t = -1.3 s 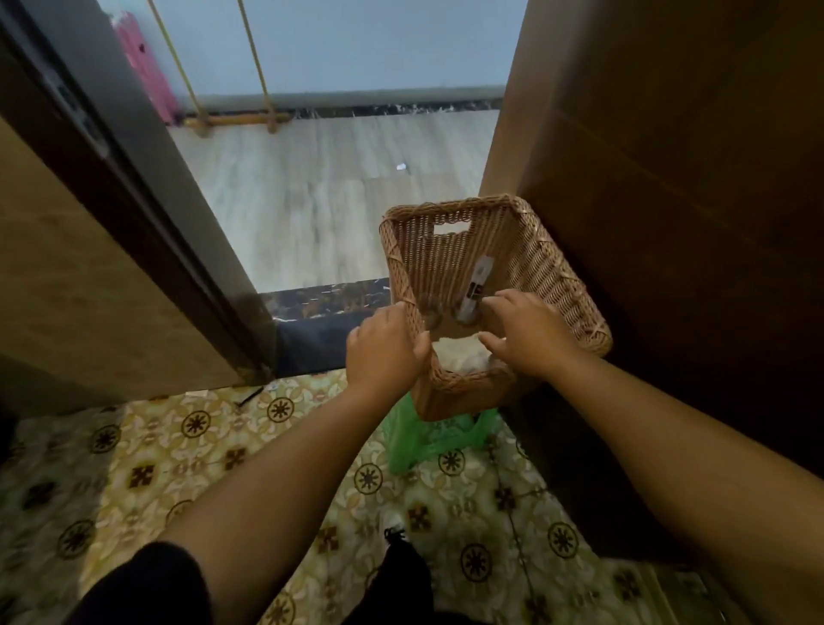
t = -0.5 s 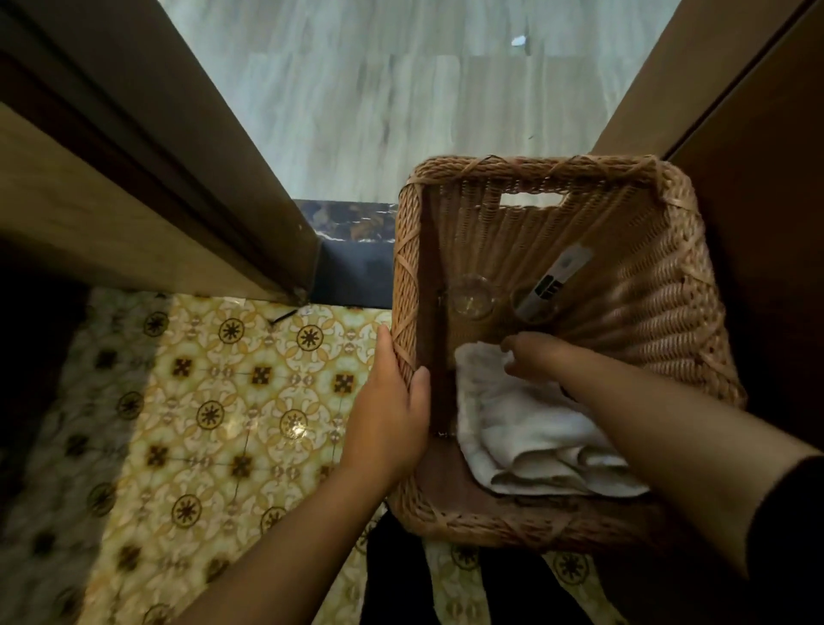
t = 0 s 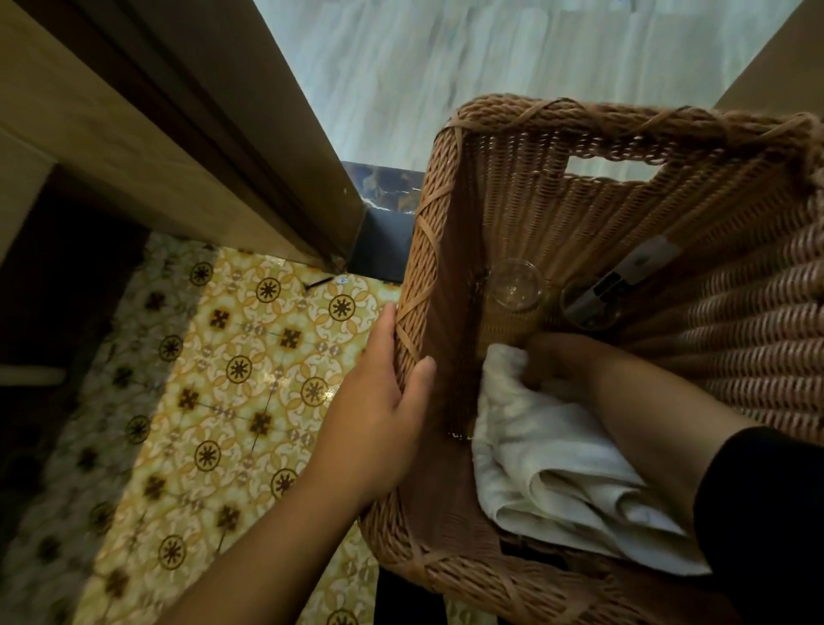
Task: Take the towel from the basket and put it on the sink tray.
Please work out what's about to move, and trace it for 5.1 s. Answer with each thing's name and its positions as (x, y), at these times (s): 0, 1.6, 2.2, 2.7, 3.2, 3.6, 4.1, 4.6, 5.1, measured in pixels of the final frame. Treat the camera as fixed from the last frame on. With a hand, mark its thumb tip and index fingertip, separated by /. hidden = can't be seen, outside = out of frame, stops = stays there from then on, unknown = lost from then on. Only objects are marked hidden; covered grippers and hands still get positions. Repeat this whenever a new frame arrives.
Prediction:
white folded towel: (566, 464) hidden outside outside outside outside outside outside outside

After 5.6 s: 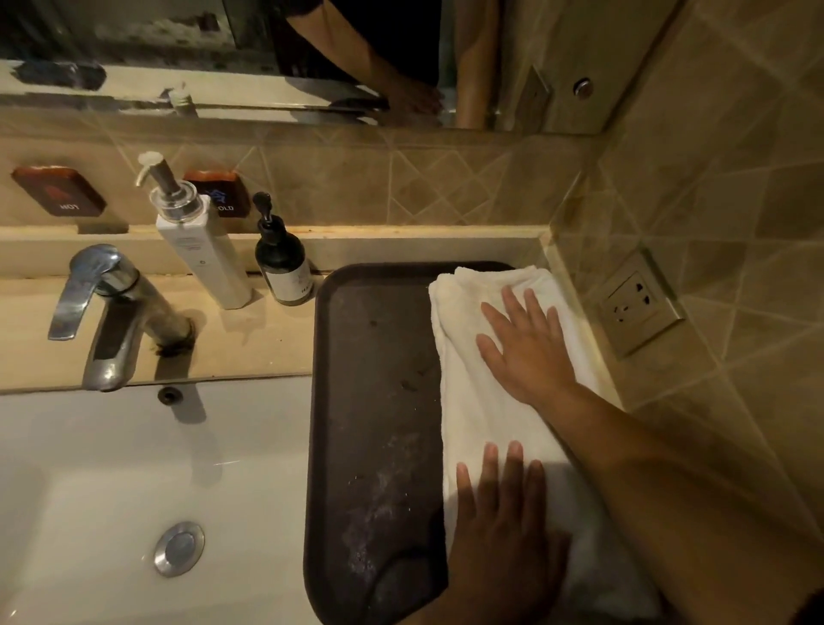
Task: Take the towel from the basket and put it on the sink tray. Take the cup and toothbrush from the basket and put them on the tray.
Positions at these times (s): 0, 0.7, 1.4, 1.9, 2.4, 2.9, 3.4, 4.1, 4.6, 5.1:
left hand: (558, 522)/(526, 461) (483, 458)/(461, 430) (398, 562)/(385, 496) outside unknown
right hand: (476, 335)/(487, 300) (492, 354)/(503, 337) (478, 584)/(517, 508) outside unknown

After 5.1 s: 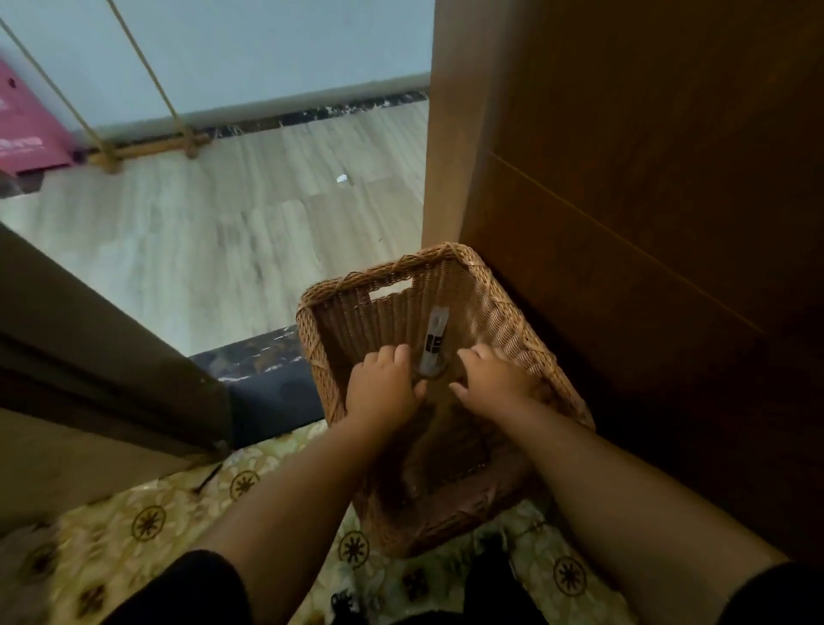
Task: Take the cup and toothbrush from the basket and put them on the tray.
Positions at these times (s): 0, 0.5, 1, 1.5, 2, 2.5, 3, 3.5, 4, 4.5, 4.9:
clear plastic cup: hidden (385, 365) (382, 371) (387, 362) (322, 351) outside outside outside outside outside outside
clear plastic cup: (430, 366) (430, 366) (431, 359) (435, 348) (378, 316) (93, 582) outside outside outside outside outside
wrapped toothbrush packet: (434, 340) (434, 340) (435, 341) (438, 322) (376, 275) (22, 570) outside outside outside outside outside
left hand: (425, 378)/(408, 348) (407, 388)/(361, 391) (403, 376)/(351, 377) (408, 366)/(356, 360) (366, 353)/(271, 347) outside outside outside outside outside outside
right hand: (447, 382)/(458, 350) (433, 388)/(452, 350) (412, 375)/(445, 343) (419, 363)/(450, 323) (372, 349)/(391, 264) outside/(62, 549) outside outside outside outside outside

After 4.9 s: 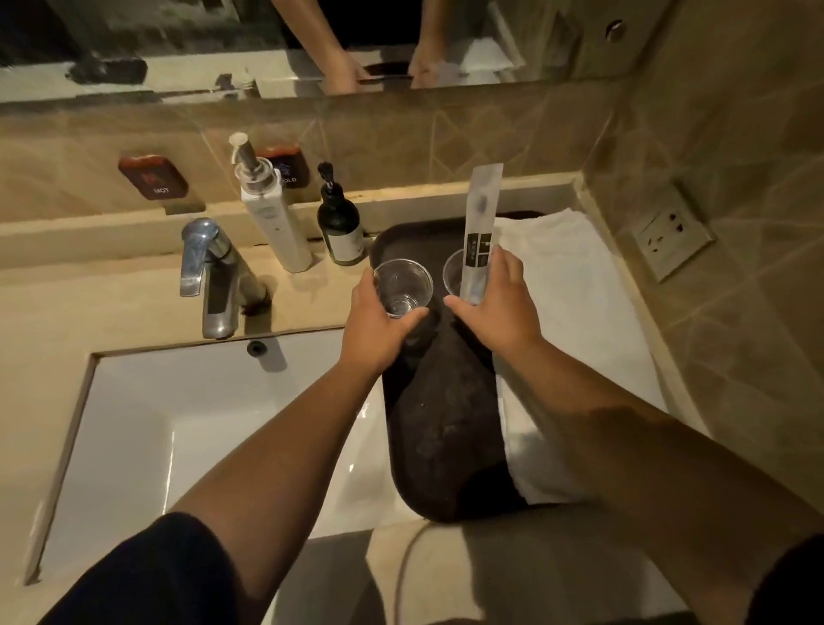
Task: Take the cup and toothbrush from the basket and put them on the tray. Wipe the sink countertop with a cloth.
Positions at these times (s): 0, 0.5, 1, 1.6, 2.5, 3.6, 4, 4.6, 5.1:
wrapped toothbrush packet: (480, 236) (478, 233) (473, 239) (471, 295) (452, 415) (448, 423) stops
left hand: (430, 305)/(380, 266) (428, 297)/(383, 258) (429, 299)/(379, 256) (438, 341)/(431, 322) (446, 434)/(444, 416) (383, 397)/(373, 377) (292, 441)/(271, 414) (147, 585)/(131, 546) outside
right hand: (442, 293)/(489, 245) (443, 287)/(495, 238) (471, 233)/(472, 237) (474, 278)/(482, 291) (455, 369)/(461, 355) (413, 385)/(420, 357) (329, 434)/(330, 387) (200, 554)/(215, 500) outside/(31, 565)

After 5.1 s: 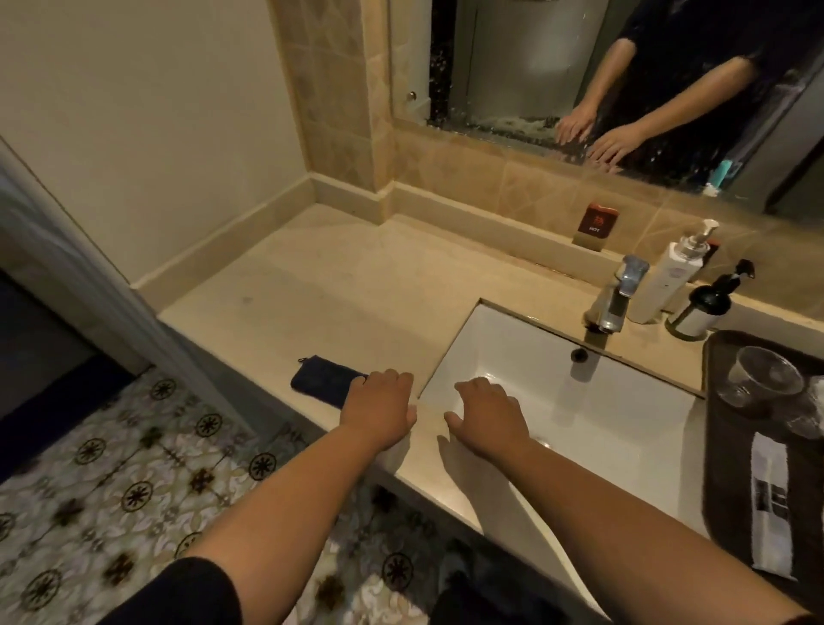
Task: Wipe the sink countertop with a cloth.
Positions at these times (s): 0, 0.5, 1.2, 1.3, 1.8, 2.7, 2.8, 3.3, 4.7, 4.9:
dark blue cloth: (324, 381) (324, 381) (331, 416) (318, 414) (383, 242) (303, 364) (290, 385) (310, 367) (330, 402) (299, 422)
left hand: (411, 400)/(406, 378) (311, 328)/(305, 315) (253, 297)/(238, 285) stops
right hand: (446, 412)/(455, 387) (352, 357)/(357, 340) (315, 430)/(303, 400) (297, 410)/(291, 403) (372, 228)/(364, 218) (288, 376)/(277, 356) (279, 394)/(260, 371) (306, 345)/(291, 343) (316, 417)/(306, 384) (287, 430)/(277, 397)

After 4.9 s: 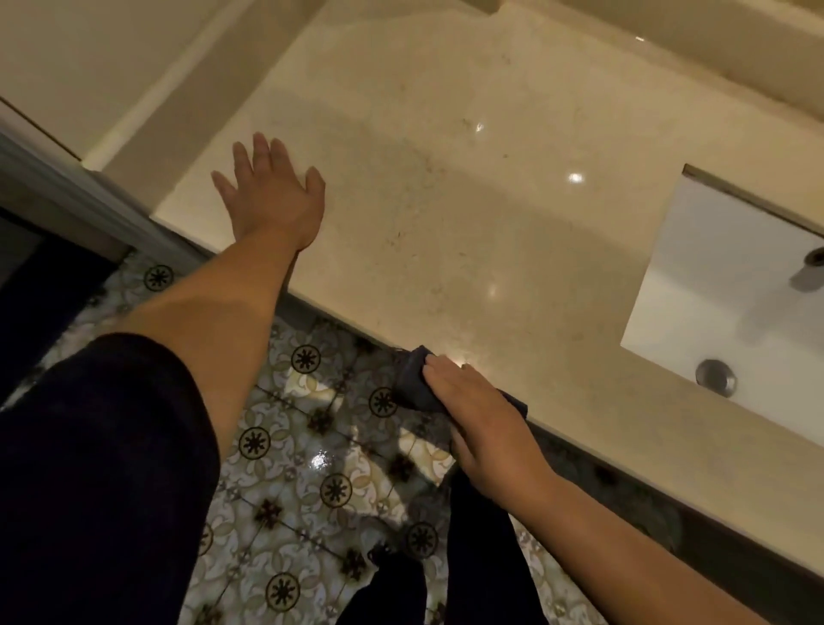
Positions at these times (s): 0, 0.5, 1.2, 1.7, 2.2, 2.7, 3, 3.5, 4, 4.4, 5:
dark blue cloth: (453, 393) (621, 197) (623, 180) (521, 419) (535, 310) (603, 84) (541, 175) (460, 387) (444, 546) outside (523, 372)
left hand: (308, 172)/(269, 142) (309, 172)/(270, 145) (308, 173)/(271, 151) (309, 173)/(269, 144) (310, 174)/(270, 146) (306, 182)/(270, 157) (309, 175)/(271, 148) (301, 170)/(273, 142) (354, 351)/(410, 339) outside (443, 339)/(467, 320)
right hand: (447, 413)/(423, 365) (651, 164)/(614, 157) (608, 201)/(602, 169) (503, 434)/(492, 388) (558, 279)/(513, 271) (582, 90)/(585, 82) (521, 200)/(514, 166) (432, 407)/(411, 368) (443, 487)/(381, 440) outside (612, 394)/(599, 400)

